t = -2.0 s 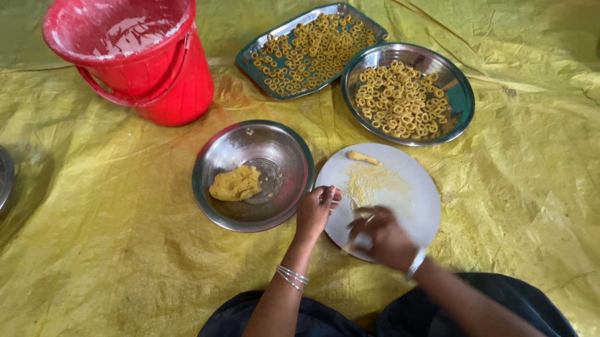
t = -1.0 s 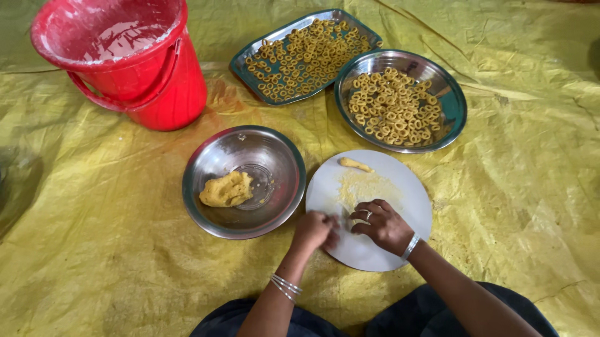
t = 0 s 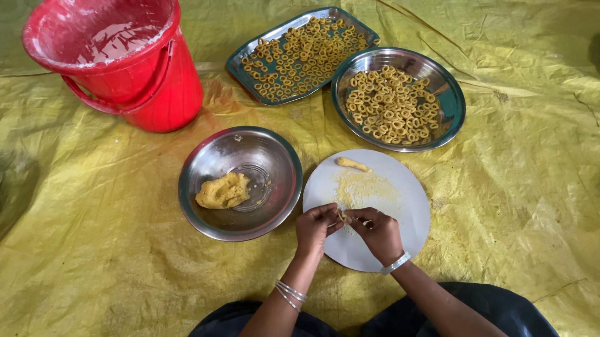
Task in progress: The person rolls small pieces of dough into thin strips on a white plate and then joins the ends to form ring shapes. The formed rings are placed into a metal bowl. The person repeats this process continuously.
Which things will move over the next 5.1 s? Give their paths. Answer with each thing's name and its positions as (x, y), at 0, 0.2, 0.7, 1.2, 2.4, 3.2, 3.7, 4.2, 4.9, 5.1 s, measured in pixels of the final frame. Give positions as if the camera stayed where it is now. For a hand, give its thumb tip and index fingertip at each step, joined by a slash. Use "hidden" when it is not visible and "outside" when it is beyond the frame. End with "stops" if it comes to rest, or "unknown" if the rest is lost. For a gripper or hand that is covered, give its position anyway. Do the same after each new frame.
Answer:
left hand: (334, 210)/(336, 206) (337, 212)/(339, 208) (343, 218)/(343, 209) (340, 212)/(342, 211) (344, 218)/(345, 216) (348, 224)/(344, 204) (344, 218)/(345, 212) (342, 213)/(343, 208) (348, 221)/(348, 208) (359, 225)/(353, 211)
right hand: (349, 220)/(349, 212) (347, 221)/(345, 214) (350, 219)/(353, 208) (361, 210)/(359, 203) (353, 220)/(354, 206) (357, 221)/(352, 207) (367, 208)/(367, 190) (366, 210)/(365, 196) (361, 217)/(348, 216) (360, 214)/(345, 216)

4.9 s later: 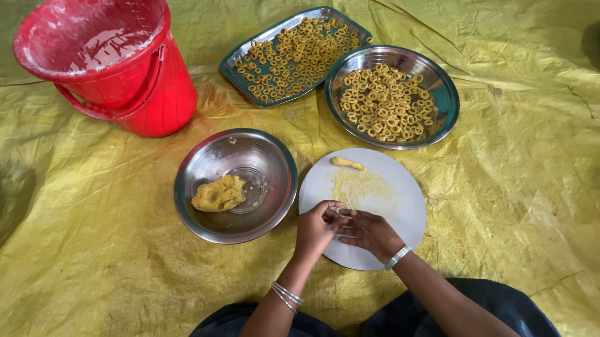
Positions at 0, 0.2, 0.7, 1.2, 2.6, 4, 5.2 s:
left hand: (343, 220)/(342, 207) (353, 224)/(347, 210) (327, 201)/(315, 182) (322, 201)/(319, 189) (328, 234)/(324, 193) (333, 241)/(328, 199) (337, 237)/(331, 193)
right hand: (356, 216)/(343, 214) (355, 213)/(340, 215) (393, 117)/(412, 90) (354, 167)/(357, 162) (343, 203)/(360, 165) (371, 196)/(399, 160) (346, 280)/(348, 231)

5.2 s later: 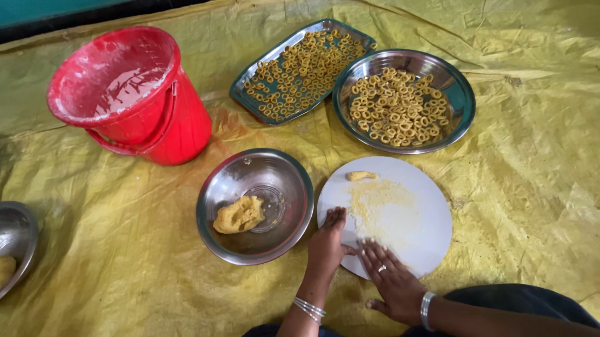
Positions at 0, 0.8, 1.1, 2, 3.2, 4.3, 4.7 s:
left hand: (355, 254)/(344, 209) (354, 255)/(345, 211) (352, 254)/(344, 211) (344, 247)/(333, 201) (330, 245)/(329, 203) (329, 240)/(329, 198) (328, 240)/(328, 199)
right hand: (369, 298)/(366, 246) (384, 204)/(405, 167) (371, 284)/(366, 238) (370, 274)/(369, 228) (355, 222)/(365, 185) (369, 213)/(383, 177) (388, 203)/(398, 171)

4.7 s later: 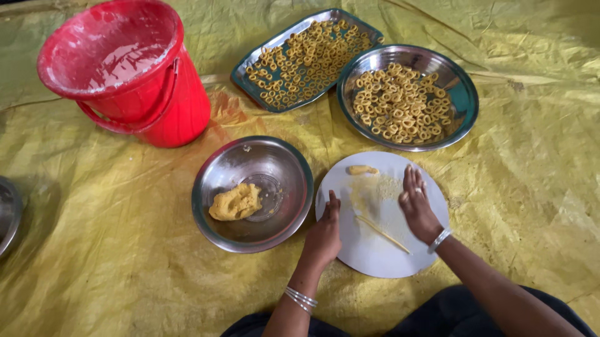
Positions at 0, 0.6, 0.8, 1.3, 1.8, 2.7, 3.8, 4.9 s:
thin dough strip / ring: (382, 234) (367, 227) (365, 264) hidden hidden (390, 209) (399, 224) (374, 220)
left hand: (327, 233)/(330, 191) (327, 232)/(333, 188) (326, 237)/(329, 194) (330, 213)/(319, 184) (331, 214)/(319, 182) (331, 217)/(319, 185) (331, 217)/(320, 186) (366, 222)/(372, 220)
right hand: (390, 199)/(402, 168) (370, 243)/(378, 203) (357, 260)/(357, 216) (355, 241)/(360, 200) (361, 234)/(363, 193) (391, 192)/(392, 168) (354, 241)/(377, 209) (386, 218)/(387, 213)

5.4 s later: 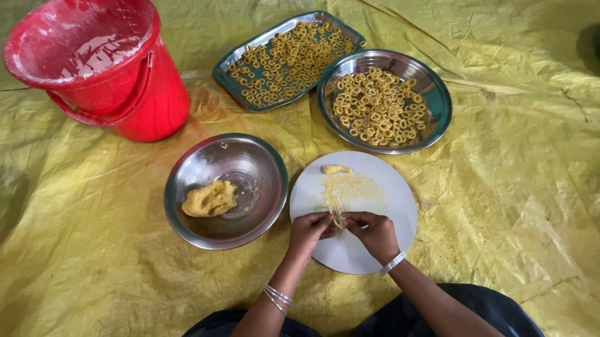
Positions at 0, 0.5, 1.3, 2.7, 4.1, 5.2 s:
thin dough strip / ring: (337, 220) (337, 223) (338, 235) (337, 229) hidden (337, 224)
left hand: (330, 215)/(335, 217) (333, 218)/(333, 219) (336, 229)/(326, 214) (336, 224)/(336, 214) (325, 216)/(327, 217) (330, 220)/(333, 219)
right hand: (346, 222)/(347, 215) (341, 226)/(343, 220) (348, 225)/(339, 215) (364, 208)/(369, 199) (372, 228)/(362, 230) (348, 227)/(344, 218)

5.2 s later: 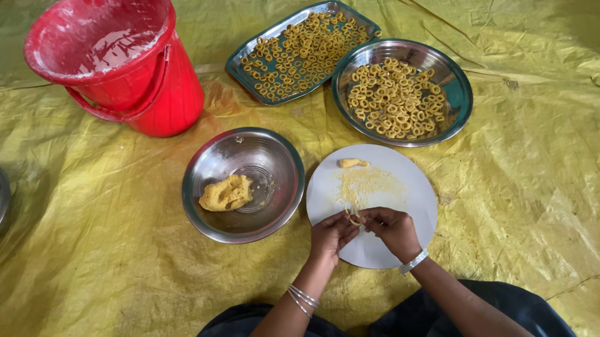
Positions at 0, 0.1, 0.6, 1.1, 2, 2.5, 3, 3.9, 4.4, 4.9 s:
thin dough strip / ring: (354, 219) (356, 220) (359, 221) (361, 230) (360, 230) (359, 235) (356, 233) hidden hidden hidden
left hand: (347, 215)/(350, 214) (350, 216)/(352, 214) (353, 219)/(357, 218) (356, 227)/(354, 211) (353, 228)/(349, 207) (358, 233)/(355, 211) (355, 228)/(354, 211) (329, 193)/(338, 194) (327, 195)/(335, 198) (325, 195)/(334, 198)
right hand: (366, 222)/(362, 213) (366, 220)/(362, 214) (362, 223)/(364, 212) (366, 227)/(364, 210) (363, 229)/(361, 212) (366, 232)/(362, 227) (375, 214)/(382, 206) (390, 136)/(411, 112) (356, 164)/(354, 156) (356, 162)/(357, 159)

